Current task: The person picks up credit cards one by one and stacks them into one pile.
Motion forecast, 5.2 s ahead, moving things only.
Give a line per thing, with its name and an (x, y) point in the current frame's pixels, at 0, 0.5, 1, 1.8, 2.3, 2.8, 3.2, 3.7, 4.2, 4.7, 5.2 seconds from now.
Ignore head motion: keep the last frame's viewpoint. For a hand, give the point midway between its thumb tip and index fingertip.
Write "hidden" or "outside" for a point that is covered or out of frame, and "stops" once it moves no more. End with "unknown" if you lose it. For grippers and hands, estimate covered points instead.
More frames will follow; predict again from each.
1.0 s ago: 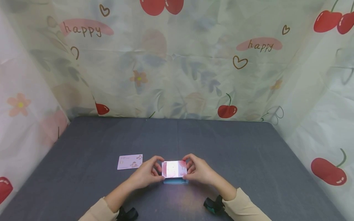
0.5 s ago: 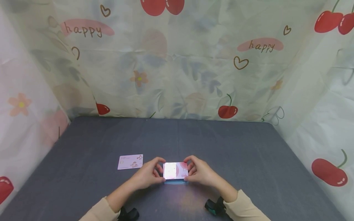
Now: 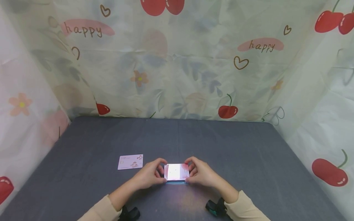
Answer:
left hand: (168, 170) (168, 171) (168, 172) (167, 173) (167, 174) (167, 174) (167, 174) (167, 174) (162, 169) (152, 166) (142, 162)
right hand: (185, 169) (185, 171) (185, 172) (184, 173) (184, 174) (185, 174) (185, 174) (185, 174) (184, 170) (176, 166) (165, 163)

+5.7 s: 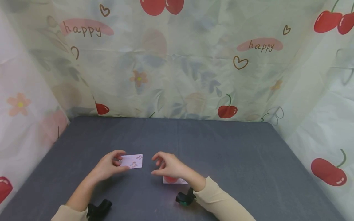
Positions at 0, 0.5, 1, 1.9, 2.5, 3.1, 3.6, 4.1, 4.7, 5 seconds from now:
pale pink cartoon card: (131, 161) (131, 161) (131, 161) (130, 161) (130, 162) (130, 162) (130, 162) (134, 159) (137, 159) (140, 158)
left hand: (130, 159) (123, 160) (123, 160) (124, 160) (124, 161) (123, 161) (124, 161) (127, 158) (131, 157) (133, 157)
right hand: (154, 165) (148, 164) (144, 162) (141, 160) (141, 160) (142, 161) (142, 160) (145, 158) (149, 157) (151, 156)

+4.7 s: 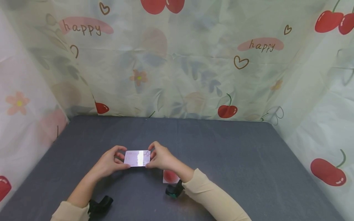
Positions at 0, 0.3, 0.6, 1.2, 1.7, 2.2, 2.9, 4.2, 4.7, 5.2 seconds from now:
pale pink cartoon card: (137, 158) (139, 158) (141, 158) (145, 158) (148, 158) (152, 158) (157, 158) (166, 160) (169, 162) (171, 164)
left hand: (130, 157) (133, 156) (135, 156) (138, 156) (141, 156) (144, 155) (148, 155) (156, 157) (160, 160) (162, 163)
right hand: (149, 157) (151, 156) (153, 156) (156, 156) (158, 156) (161, 156) (167, 157) (175, 158) (178, 161) (180, 163)

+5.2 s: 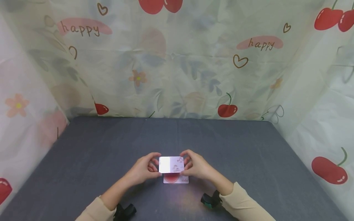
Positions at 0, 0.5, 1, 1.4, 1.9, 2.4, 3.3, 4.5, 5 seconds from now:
pale pink cartoon card: (171, 165) (174, 167) (175, 170) (176, 171) (176, 172) (176, 173) stops
left hand: (162, 163) (164, 165) (166, 168) (167, 169) (167, 171) stops
right hand: (181, 163) (183, 165) (184, 168) (185, 169) (185, 171) (185, 171) stops

